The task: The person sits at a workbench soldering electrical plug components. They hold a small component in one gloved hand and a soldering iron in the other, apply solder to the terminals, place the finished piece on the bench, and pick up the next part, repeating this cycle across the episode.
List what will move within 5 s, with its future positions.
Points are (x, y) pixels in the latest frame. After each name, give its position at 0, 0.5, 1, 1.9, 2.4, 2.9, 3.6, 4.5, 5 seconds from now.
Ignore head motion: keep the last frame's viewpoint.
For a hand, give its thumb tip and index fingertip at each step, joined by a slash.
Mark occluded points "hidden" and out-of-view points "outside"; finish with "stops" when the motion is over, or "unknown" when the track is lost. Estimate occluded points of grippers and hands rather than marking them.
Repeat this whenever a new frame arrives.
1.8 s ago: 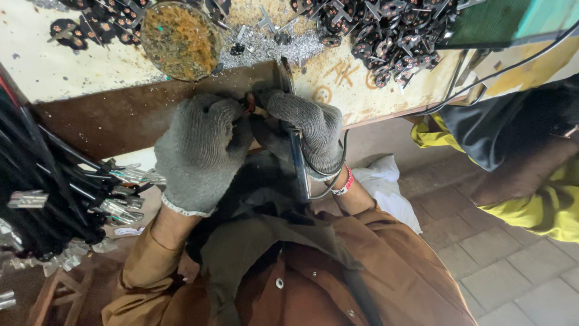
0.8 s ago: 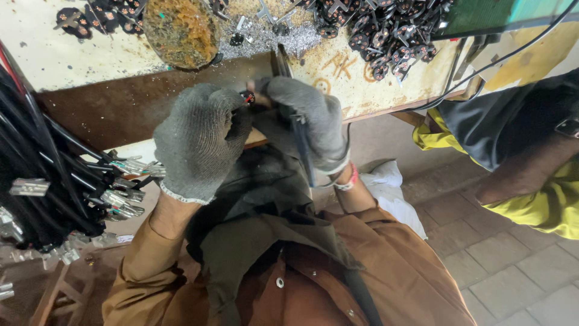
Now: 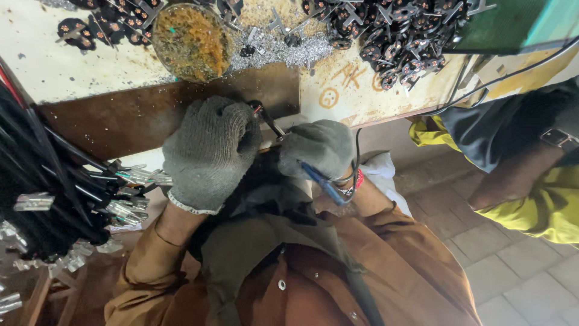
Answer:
blue-handled soldering iron: (301, 161) (298, 163) (303, 154) (303, 152) (308, 157) (341, 132) (319, 124) (287, 136) (352, 160)
round black plug component with attached cable: (254, 108) (253, 108) (254, 101) (254, 101) (256, 108) (253, 105) (235, 109) (232, 104) (238, 106)
round black plug component: hidden hidden hidden hidden hidden hidden (279, 80) (267, 92) (262, 87)
left hand: (254, 121)/(246, 116) (253, 122)/(248, 119) (253, 125)/(243, 118) (253, 124)/(246, 116) (256, 129)/(248, 123) (250, 120)/(240, 118) (234, 124)/(227, 117) (233, 119)/(222, 122) (240, 120)/(231, 121)
right hand: (286, 162)/(290, 153) (286, 168)/(287, 164) (280, 150)/(282, 136) (277, 149)/(279, 132) (285, 159)/(288, 139) (312, 125)/(316, 124) (302, 107)/(297, 104) (267, 112)/(259, 96) (321, 132)/(310, 130)

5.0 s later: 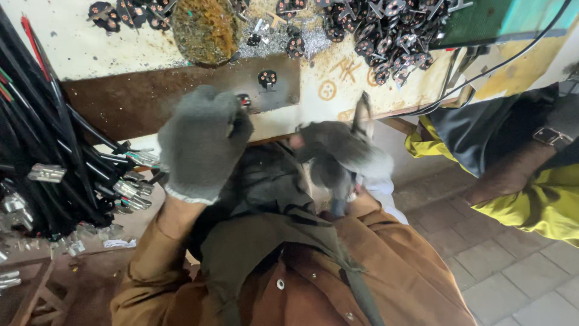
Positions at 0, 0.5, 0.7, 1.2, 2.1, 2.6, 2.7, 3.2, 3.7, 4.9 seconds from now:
blue-handled soldering iron: (351, 158) (292, 121) (289, 118) (324, 110) (319, 110) (312, 155) (341, 135) (309, 138) (311, 137) (316, 131)
round black plug component with attached cable: (242, 101) (252, 102) (254, 99) hidden hidden hidden hidden hidden hidden hidden
black cable with red and green wires: hidden hidden hidden hidden outside (220, 176) (261, 153) (233, 140) (236, 144) (253, 141)
left hand: (244, 115)/(235, 114) (255, 125)/(246, 112) (254, 124)/(243, 114) (223, 110)/(212, 90) (57, 121)/(48, 128) (235, 160)/(229, 143) (244, 175)/(249, 164) (232, 140)/(230, 131) (240, 144)/(235, 132) (254, 142)/(249, 136)
right hand: (320, 132)/(310, 130) (276, 102)/(282, 95) (271, 108)/(276, 95) (307, 100)/(300, 77) (303, 92)/(299, 80) (285, 128)/(270, 123) (296, 118)/(282, 114) (267, 130)/(274, 114) (263, 135)/(264, 119) (266, 139)/(272, 119)

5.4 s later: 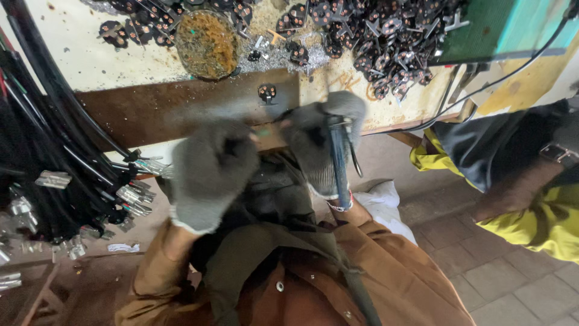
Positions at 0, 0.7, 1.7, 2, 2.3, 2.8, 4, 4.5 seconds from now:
blue-handled soldering iron: (337, 140) (314, 139) (319, 141) (310, 164) (308, 165) (299, 168) (294, 167) (301, 158)
round black plug component: (267, 91) (271, 107) (258, 108) stops
black cable with red and green wires: (246, 145) (184, 77) (234, 133) (238, 134) hidden hidden hidden hidden
left hand: (245, 139)/(241, 133) (208, 74)/(198, 71) (241, 125)/(241, 116) (247, 127)/(245, 122) (245, 125)/(243, 123) (255, 122)/(250, 124) (258, 135)/(251, 125) (256, 122)/(249, 116)
right hand: (284, 125)/(291, 123) (261, 132)/(279, 96) (273, 158)/(286, 134) (292, 158)/(294, 146) (291, 157)/(291, 143) (277, 171)/(283, 152) (275, 162)/(278, 155) (279, 150)/(286, 139)

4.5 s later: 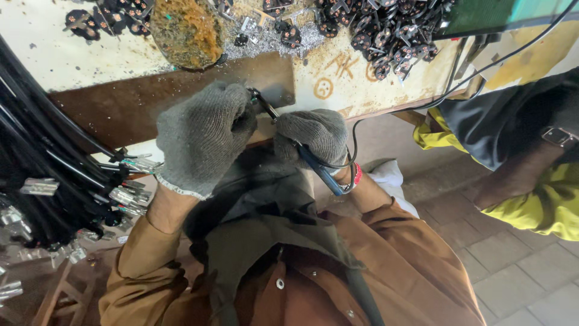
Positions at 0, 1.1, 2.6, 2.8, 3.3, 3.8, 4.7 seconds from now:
blue-handled soldering iron: (300, 147) (305, 152) (339, 136) (347, 155) (327, 125) (295, 120) (279, 148)
right hand: (277, 139)/(284, 128) (282, 155)/(286, 132) (311, 135)/(309, 112) (303, 152)/(310, 132) (305, 120)/(304, 118) (284, 100)/(298, 88) (269, 144)/(268, 130)

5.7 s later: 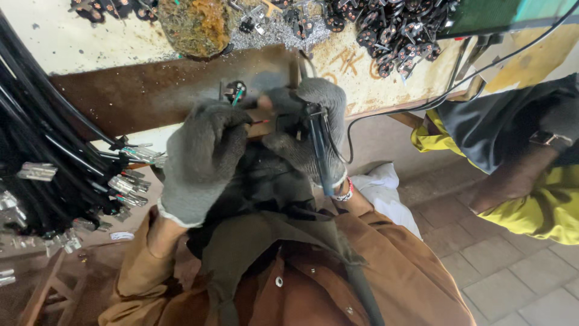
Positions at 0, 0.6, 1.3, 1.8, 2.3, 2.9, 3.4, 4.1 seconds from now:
blue-handled soldering iron: (315, 122) (316, 126) (317, 121) (313, 116) (309, 114) (322, 114) (331, 117) (297, 133)
round black plug component: (235, 91) (245, 97) (262, 103) (245, 90) (246, 91) (254, 94) (134, 2) (234, 96)
black cable with red and green wires: (233, 118) (249, 128) (252, 126) (249, 116) (247, 111) (256, 116) (168, 45) (243, 127)
left hand: (244, 125)/(243, 115) (250, 128)/(249, 122) (250, 123)/(250, 119) (244, 118)/(242, 106) (244, 115)/(246, 107) (253, 119)/(250, 110) (171, 53)/(163, 43) (239, 125)/(236, 115)
right hand: (268, 134)/(282, 112) (269, 134)/(280, 112) (262, 124)/(277, 115) (261, 112)/(269, 99) (262, 111)/(259, 98) (272, 121)/(278, 108) (290, 102)/(295, 92) (269, 112)/(285, 102)

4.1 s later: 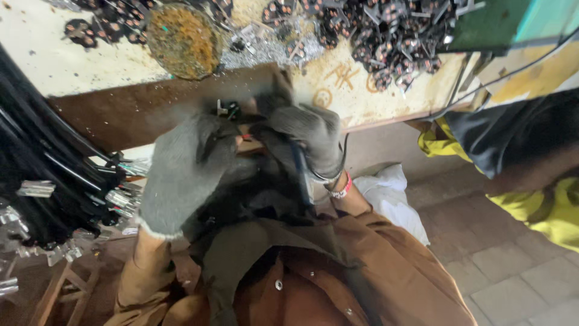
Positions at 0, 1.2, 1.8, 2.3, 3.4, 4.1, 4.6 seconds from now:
blue-handled soldering iron: (294, 145) (291, 129) (293, 125) (302, 155) (296, 157) (295, 156) (311, 131)
round black plug component: (230, 110) (249, 101) (250, 102) (250, 104) (250, 105) (251, 105) (253, 99)
black cable with red and green wires: (239, 139) (246, 116) hidden hidden hidden hidden hidden
left hand: (235, 139)/(232, 128) (241, 124)/(243, 108) (247, 121)/(241, 105) (245, 122)/(247, 107) (248, 123)/(244, 113) (251, 126)/(244, 115) (247, 112)/(241, 110)
right hand: (266, 124)/(281, 115) (251, 124)/(275, 105) (254, 119)/(273, 99) (280, 147)/(287, 136) (272, 161)/(276, 146) (273, 150)/(276, 143) (291, 144)/(290, 142)

